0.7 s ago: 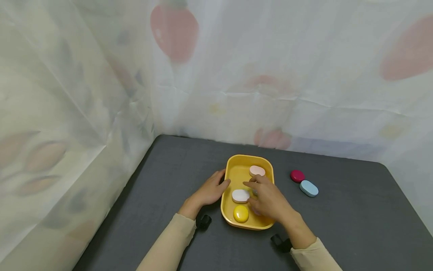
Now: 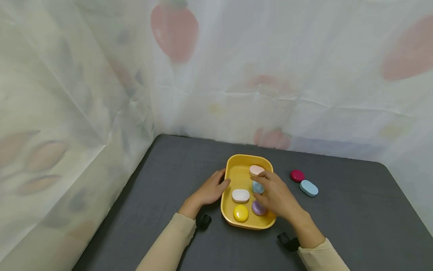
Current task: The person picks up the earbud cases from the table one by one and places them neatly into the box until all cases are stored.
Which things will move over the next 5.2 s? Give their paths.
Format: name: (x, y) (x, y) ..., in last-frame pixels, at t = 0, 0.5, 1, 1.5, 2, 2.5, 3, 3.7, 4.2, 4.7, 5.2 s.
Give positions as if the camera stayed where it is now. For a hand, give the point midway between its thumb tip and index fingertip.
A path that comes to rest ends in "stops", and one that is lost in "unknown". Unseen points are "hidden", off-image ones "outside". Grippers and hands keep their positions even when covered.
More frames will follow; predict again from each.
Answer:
light blue oval earbud case: (309, 188) (309, 188) (309, 188) (309, 188) (309, 188) (309, 188) (309, 188) (308, 187) (307, 187) (305, 185) (299, 183)
right hand: (247, 188) (253, 186) (265, 180) (276, 179) (283, 181) (292, 184) (299, 187) (303, 188) (302, 187) (300, 185) (292, 182)

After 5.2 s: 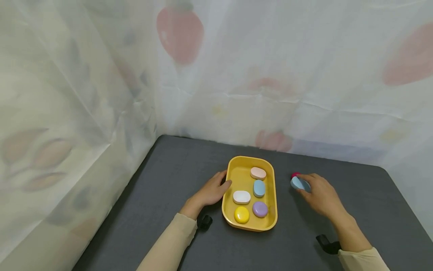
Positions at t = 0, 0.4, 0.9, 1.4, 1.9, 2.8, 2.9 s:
light blue oval earbud case: (300, 184) (295, 181) (289, 179) (284, 177) (277, 176) (264, 179) hidden
right hand: (293, 184) (287, 180) (283, 178) (276, 176) (269, 175) (257, 180) unknown

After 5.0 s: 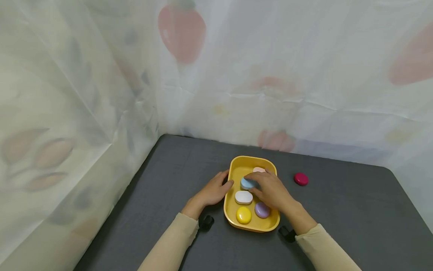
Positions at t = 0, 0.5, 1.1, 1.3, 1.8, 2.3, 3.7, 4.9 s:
right hand: (243, 185) (241, 184) (240, 184) (240, 185) (240, 186) (240, 186) (250, 179) (265, 172)

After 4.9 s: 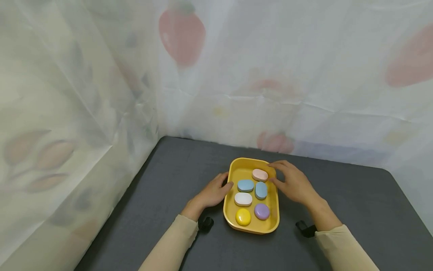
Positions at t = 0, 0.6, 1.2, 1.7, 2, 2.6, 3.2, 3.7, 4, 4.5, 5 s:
round crimson earbud case: (300, 179) (300, 179) (300, 179) (300, 179) (300, 179) (299, 179) (299, 178) (296, 175) (294, 173) (291, 170) (285, 169)
right hand: (264, 173) (275, 169) (281, 170) (287, 173) (289, 176) (292, 180) (292, 179) (289, 174) (286, 172) (283, 170) (276, 169)

